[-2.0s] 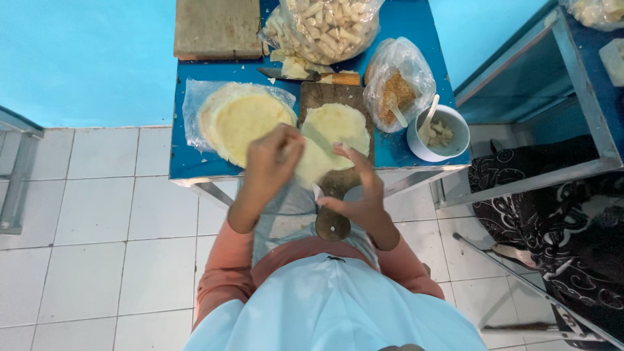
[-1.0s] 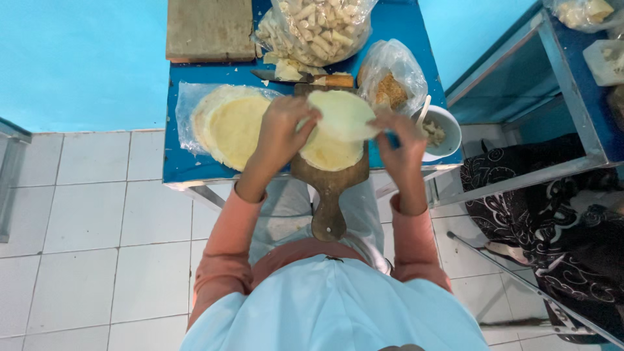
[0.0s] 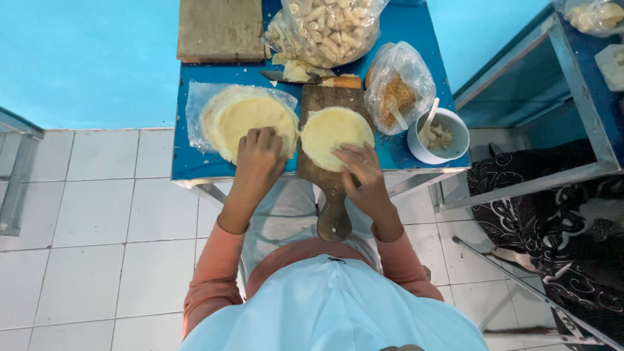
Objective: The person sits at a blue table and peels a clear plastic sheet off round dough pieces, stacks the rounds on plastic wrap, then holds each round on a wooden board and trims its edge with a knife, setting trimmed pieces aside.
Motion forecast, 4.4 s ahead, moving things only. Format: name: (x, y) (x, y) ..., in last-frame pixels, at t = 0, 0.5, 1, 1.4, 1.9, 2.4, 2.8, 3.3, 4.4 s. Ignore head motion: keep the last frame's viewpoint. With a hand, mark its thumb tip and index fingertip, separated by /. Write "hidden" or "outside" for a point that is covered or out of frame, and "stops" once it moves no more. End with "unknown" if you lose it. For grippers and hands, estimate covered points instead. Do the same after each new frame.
thin stack of round dough wrappers: (253, 121) (252, 121) (204, 85) (226, 95) (201, 87) (167, 102) (341, 85) (323, 149) (333, 163)
stack of round yellow dough wrappers: hidden hidden (261, 131) (261, 131) (261, 131) (251, 112) (244, 117) stops
left hand: (282, 160)/(278, 143) (262, 130)/(260, 130) (167, 75)/(177, 80) (191, 85)/(199, 93) (183, 93)/(191, 92) (154, 105)/(160, 104) (286, 132)/(274, 125) (338, 165)/(327, 152) (333, 178)/(329, 172)
right hand: (344, 168)/(335, 151) (294, 171)/(281, 152) (289, 171)/(278, 149) (292, 168)/(292, 133) (280, 176)/(278, 136) (273, 130)/(267, 106) (362, 94)/(384, 63) (333, 187)/(366, 156) (346, 177)/(363, 144)

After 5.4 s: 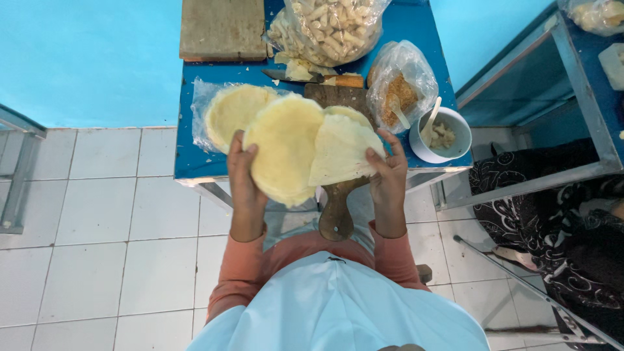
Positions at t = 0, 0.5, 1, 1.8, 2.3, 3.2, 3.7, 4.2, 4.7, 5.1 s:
thin stack of round dough wrappers: (285, 148) (253, 120) (247, 120) stops
thin round dough wrapper: (343, 151) (389, 169) (368, 212) (341, 136) stops
thin round dough wrapper: hidden hidden hidden hidden hidden (256, 109) (191, 93) (130, 72) (331, 176) (365, 211)
left hand: (255, 144)/(255, 133) (235, 100)/(235, 98) (347, 204)/(351, 173) (312, 153)/(320, 144) (279, 133)/(274, 123) (268, 102)/(264, 101) (139, 72)/(149, 67) (85, 54)/(109, 47) (322, 158)/(326, 132) (331, 191)/(342, 165)
right hand: (370, 151)/(381, 132) (403, 158)/(421, 136) (383, 198)/(387, 171) (369, 163)/(356, 153) (360, 161)/(352, 148) (305, 133)/(294, 94) (302, 137)/(291, 97) (299, 128)/(295, 93) (338, 150)/(342, 102) (379, 181)/(387, 139)

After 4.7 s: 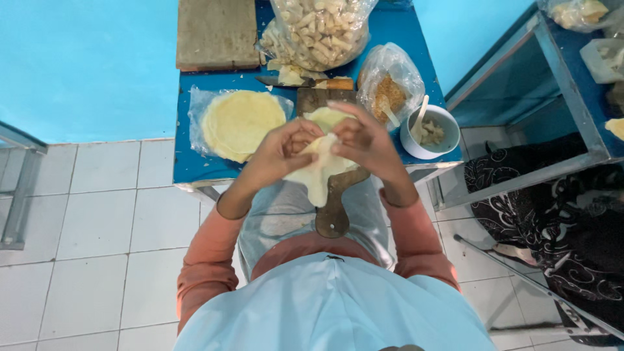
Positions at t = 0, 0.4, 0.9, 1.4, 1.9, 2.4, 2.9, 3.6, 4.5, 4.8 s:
thin stack of round dough wrappers: (243, 125) (243, 125) (243, 125) (243, 125) (246, 117) (281, 145) (139, 140) (254, 109) stops
thin round dough wrapper: (320, 166) (354, 197) (337, 114) (333, 135) stops
thin round dough wrapper: hidden hidden hidden hidden hidden hidden (312, 127) (300, 158) (326, 176) (333, 180)
left hand: (317, 159)/(319, 134) (327, 190)/(336, 164) (318, 134)/(319, 130) (304, 156)/(301, 144) (262, 126)/(259, 126) (274, 136)/(275, 134) (101, 133)/(103, 119) (317, 185)/(312, 174) (325, 190)/(324, 186) (287, 172)/(293, 170)
right hand: (332, 150)/(334, 104) (373, 178)/(378, 137) (364, 143)/(365, 136) (375, 169)/(360, 154) (327, 155)/(321, 137) (294, 147)/(318, 102) (315, 121)/(318, 76) (325, 167)/(328, 125) (339, 189)/(358, 160) (367, 177)/(376, 155)

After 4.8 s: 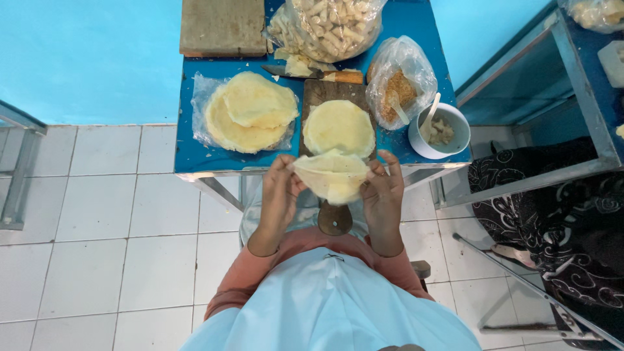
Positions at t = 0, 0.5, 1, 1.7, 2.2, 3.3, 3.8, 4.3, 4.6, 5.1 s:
thin round dough wrapper: (336, 175) (358, 169) (409, 177) (354, 180) (339, 133) (341, 131) (341, 131) (341, 131) (341, 131) hidden
thin round dough wrapper: (314, 173) (278, 161) (239, 94) (243, 103) (243, 103) (240, 93) (251, 92) (331, 199) (356, 170) (338, 128)
left hand: (290, 166)/(296, 164) (235, 156)/(245, 145) (246, 83)/(242, 78) (338, 170)/(335, 164) (317, 115)/(316, 103) (272, 112)/(260, 109) (261, 88)/(257, 89) (313, 169)/(323, 166) (331, 159)/(335, 136) (312, 147)/(314, 141)
right hand: (371, 174)/(381, 152) (406, 170)/(418, 154) (429, 164)/(448, 149) (387, 173)/(396, 153) (368, 128)/(369, 107) (358, 163)/(360, 145) (358, 165)/(361, 147) (349, 201)/(354, 147) (378, 158)/(394, 120) (366, 151)/(362, 142)

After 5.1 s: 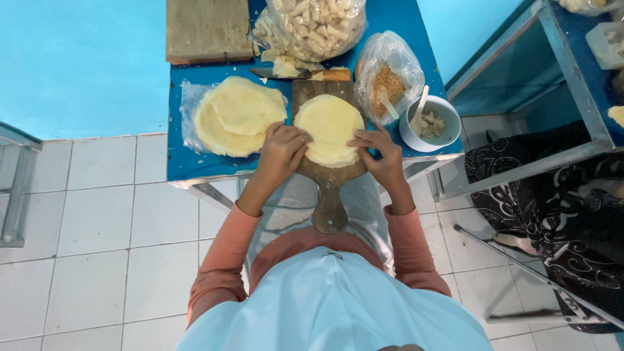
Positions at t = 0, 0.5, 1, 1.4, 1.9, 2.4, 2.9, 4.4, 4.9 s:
thin stack of round dough wrappers: (248, 106) (248, 102) (311, 129) (311, 151) (313, 154) (208, 116) (233, 103) stops
thin round dough wrapper: hidden hidden hidden hidden hidden (354, 167) (345, 166) (380, 168) (345, 212)
thin round dough wrapper: hidden hidden hidden hidden hidden hidden (329, 157) (249, 121) (236, 122)
left hand: (305, 147)/(307, 141) (275, 125)/(268, 111) (302, 149)/(300, 145) (328, 174)/(320, 167) (315, 170)/(314, 174) (173, 101)/(188, 104) (325, 160)/(316, 149) (262, 118)/(250, 107) (343, 208)/(340, 201)
right hand: (360, 148)/(355, 140) (374, 163)/(371, 143) (338, 164)/(346, 137) (331, 179)/(352, 143) (337, 170)/(356, 140) (379, 162)/(400, 140) (358, 166)/(385, 142) (409, 158)/(424, 148) (378, 194)/(378, 183)

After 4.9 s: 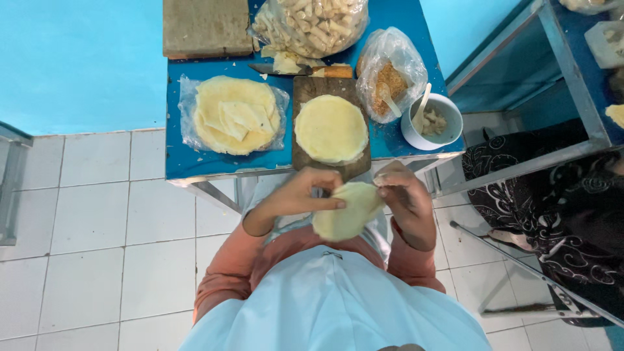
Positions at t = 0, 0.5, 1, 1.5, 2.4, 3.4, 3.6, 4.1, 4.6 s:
thin stack of round dough wrappers: (235, 96) (235, 96) (235, 96) (235, 96) (235, 96) (235, 96) (235, 96) (235, 100) (316, 150)
thin round dough wrapper: (347, 211) (332, 127) (330, 126) (330, 126) (330, 126) (330, 126) hidden hidden hidden
thin round dough wrapper: (237, 119) (237, 119) (237, 119) (240, 117) (343, 157) (330, 114) (329, 128) (332, 123) (332, 123)
left hand: (344, 206)/(340, 199) (319, 112)/(310, 91) (299, 122)/(294, 103) (253, 132)/(250, 117) (337, 168)/(331, 154) (312, 131)/(311, 127) (310, 152)/(311, 147) (261, 120)/(254, 109) (324, 171)/(323, 164)
right hand: (379, 192)/(379, 182) (362, 108)/(365, 83) (342, 151)/(349, 129) (341, 161)/(342, 143) (348, 159)/(364, 132) (359, 135)/(354, 128) (357, 151)/(351, 143) (373, 154)/(375, 138) (338, 168)/(347, 140)

